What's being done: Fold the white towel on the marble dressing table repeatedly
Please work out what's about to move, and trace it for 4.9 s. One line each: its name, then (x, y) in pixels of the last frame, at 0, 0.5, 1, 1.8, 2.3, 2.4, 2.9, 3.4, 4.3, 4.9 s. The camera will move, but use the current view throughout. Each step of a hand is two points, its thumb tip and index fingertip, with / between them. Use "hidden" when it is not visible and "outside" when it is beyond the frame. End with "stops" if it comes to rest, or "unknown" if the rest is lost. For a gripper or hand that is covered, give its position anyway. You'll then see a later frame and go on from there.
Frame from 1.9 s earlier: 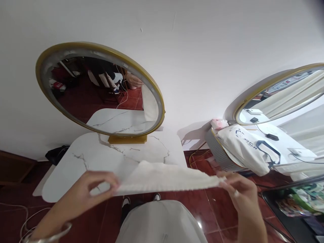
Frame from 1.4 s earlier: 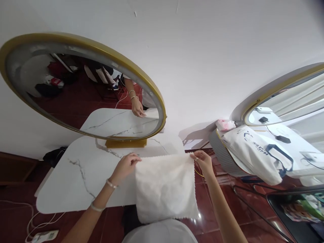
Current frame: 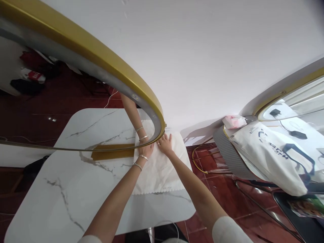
white towel: (161, 164) (162, 183) (164, 162) (165, 159) (165, 189) (165, 190) (164, 188) (130, 192) (117, 194) (73, 210)
left hand: (154, 142)/(150, 140) (153, 166)/(158, 156) (156, 162)/(156, 152) (159, 167)/(157, 156) (153, 195)/(151, 183) (146, 180)/(145, 173) (153, 166)/(149, 155) (122, 170)/(116, 158) (119, 205)/(116, 188) (74, 193)/(73, 179)
right hand: (156, 142)/(156, 135) (166, 162)/(168, 152) (171, 149)/(172, 142) (174, 159)/(177, 150) (170, 204)/(176, 187) (171, 203)/(176, 186) (169, 192)/(172, 177) (131, 172)/(134, 158) (120, 174)/(123, 161) (84, 182)/(86, 168)

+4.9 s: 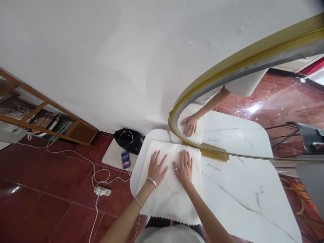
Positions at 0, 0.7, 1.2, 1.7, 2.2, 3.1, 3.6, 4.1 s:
white towel: (171, 182) (166, 157) (164, 165) (162, 160) (167, 183) (193, 180) (224, 191) hidden
left hand: (166, 168)/(166, 156) (165, 138)/(164, 130) (160, 147)/(159, 137) (153, 153)/(150, 144) (153, 186)/(151, 176) (178, 177)/(178, 169) (212, 170)/(203, 165) unknown
right hand: (174, 162)/(180, 152) (169, 138)/(174, 132) (166, 150)/(169, 141) (163, 144)/(163, 141) (165, 207)/(164, 189) (191, 195)/(189, 180) unknown

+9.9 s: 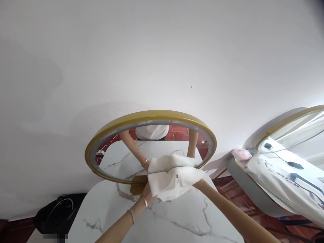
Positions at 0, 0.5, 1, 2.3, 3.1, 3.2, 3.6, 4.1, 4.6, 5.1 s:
white towel: (178, 160) (194, 155) (149, 173) (145, 202) (148, 224) (146, 231) (147, 228) (150, 226) (215, 215) outside

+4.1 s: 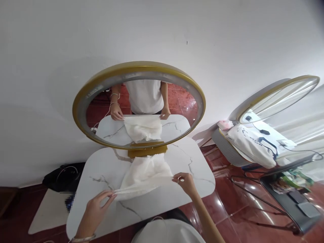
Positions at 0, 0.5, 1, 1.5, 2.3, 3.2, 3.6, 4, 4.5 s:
white towel: (147, 176) (198, 159) (236, 187) (195, 175) (186, 167) (183, 162) (182, 155) (185, 157) (186, 156)
left hand: (119, 195)/(117, 197) (165, 163)/(161, 162) (195, 198)/(195, 201) (170, 156)/(170, 154) (175, 150)/(171, 143) (173, 147)/(170, 142) (181, 155)/(177, 148) (183, 160)/(180, 151) (187, 166)/(182, 156)
right hand: (172, 179)/(173, 181) (226, 146)/(225, 146) (276, 183)/(273, 177) (204, 147)/(205, 146) (186, 148)/(186, 142) (178, 147)/(177, 139) (184, 146)/(184, 140) (188, 150)/(189, 142) (193, 158)/(194, 149)

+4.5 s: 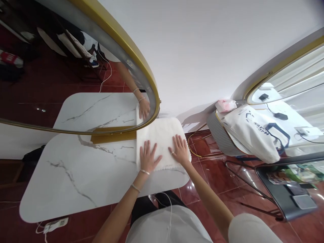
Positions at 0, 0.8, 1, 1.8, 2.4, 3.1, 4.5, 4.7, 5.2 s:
white towel: (162, 144) (160, 148) (158, 162) (156, 166) (118, 170) (118, 170) (84, 178) (84, 179) (84, 159)
left hand: (161, 156)/(157, 144) (158, 161)/(154, 149) (154, 178)/(151, 165) (147, 146)/(142, 137) (112, 150)/(106, 140) (126, 151)/(131, 141) (85, 154)/(89, 146) (84, 155)/(85, 146) (76, 140)/(78, 133)
right hand: (170, 147)/(173, 137) (163, 162)/(164, 148) (160, 180)/(161, 163) (155, 172)/(157, 156) (107, 202)/(104, 182) (115, 200)/(114, 177) (86, 188)/(84, 175) (93, 162)/(93, 150) (84, 141)/(91, 132)

